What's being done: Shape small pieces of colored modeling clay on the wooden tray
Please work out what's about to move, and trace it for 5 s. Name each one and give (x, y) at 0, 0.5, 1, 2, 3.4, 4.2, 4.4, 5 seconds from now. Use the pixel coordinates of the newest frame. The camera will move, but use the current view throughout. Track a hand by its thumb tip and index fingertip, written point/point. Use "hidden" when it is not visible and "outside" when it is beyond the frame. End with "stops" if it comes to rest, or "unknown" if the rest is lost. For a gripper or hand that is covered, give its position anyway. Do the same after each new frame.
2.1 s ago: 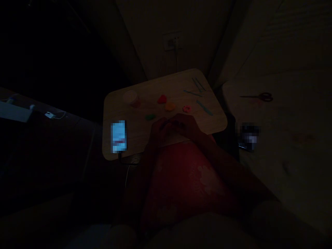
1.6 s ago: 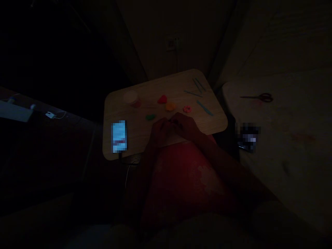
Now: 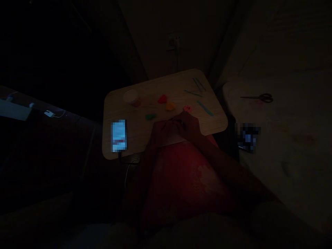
left hand: (172, 121)/(168, 132) (165, 117)/(167, 127) stops
right hand: (174, 122)/(172, 122) (179, 116)/(175, 118) (176, 117)/(174, 117) (176, 117)/(176, 118) (177, 117)/(178, 117) (183, 113)/(175, 109) (181, 114)/(175, 112) (180, 114)/(183, 123)

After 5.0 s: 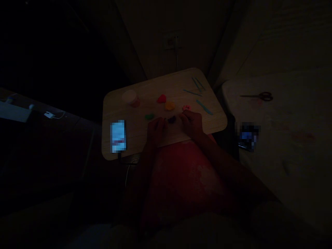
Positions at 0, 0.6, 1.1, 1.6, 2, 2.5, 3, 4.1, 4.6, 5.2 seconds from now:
right hand: (179, 114)/(182, 123) (182, 112)/(180, 116) (180, 113)/(174, 112) (176, 116)/(180, 121) (180, 114)/(173, 112) (178, 116)/(174, 115) (176, 117)/(180, 120) (175, 117)/(180, 119) (179, 114)/(176, 114) (177, 115)/(177, 117)

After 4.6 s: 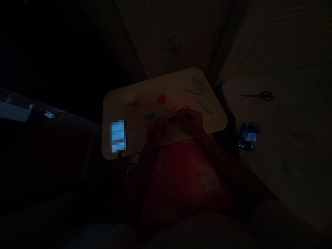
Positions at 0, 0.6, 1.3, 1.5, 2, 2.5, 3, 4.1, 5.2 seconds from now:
right hand: (179, 114)/(175, 114) (177, 115)/(177, 117) (181, 112)/(177, 104) (178, 114)/(177, 114) (182, 111)/(175, 108) (178, 114)/(175, 115) (180, 112)/(185, 122) (177, 115)/(175, 116) (179, 112)/(175, 114)

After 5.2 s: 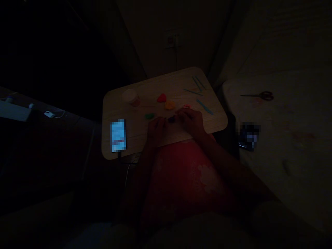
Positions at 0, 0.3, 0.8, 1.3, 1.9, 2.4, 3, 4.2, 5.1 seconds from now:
right hand: (179, 112)/(176, 114) (183, 111)/(176, 107) (177, 114)/(175, 108) (177, 115)/(177, 116) (179, 114)/(176, 108) (176, 115)/(181, 117) (176, 115)/(181, 116) (176, 116)/(182, 117) (182, 109)/(183, 119)

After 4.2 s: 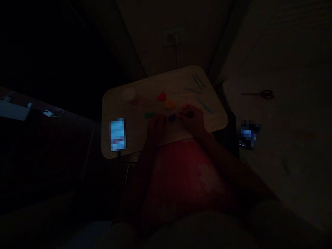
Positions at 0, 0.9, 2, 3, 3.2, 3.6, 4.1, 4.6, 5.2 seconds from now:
right hand: (176, 115)/(182, 116) (182, 107)/(183, 117) (182, 108)/(177, 107) (180, 110)/(176, 107) (181, 110)/(176, 109) (177, 113)/(184, 115) (181, 109)/(177, 105) (180, 109)/(179, 115) (178, 112)/(181, 115)

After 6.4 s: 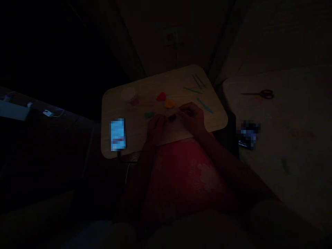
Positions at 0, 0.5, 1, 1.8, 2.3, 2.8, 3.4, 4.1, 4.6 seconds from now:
right hand: (179, 111)/(180, 109) (181, 107)/(180, 107) (180, 110)/(184, 109) (180, 110)/(179, 107) (179, 110)/(182, 113) (178, 112)/(176, 110) (186, 105)/(179, 112) (190, 104)/(186, 114) (183, 106)/(179, 106)

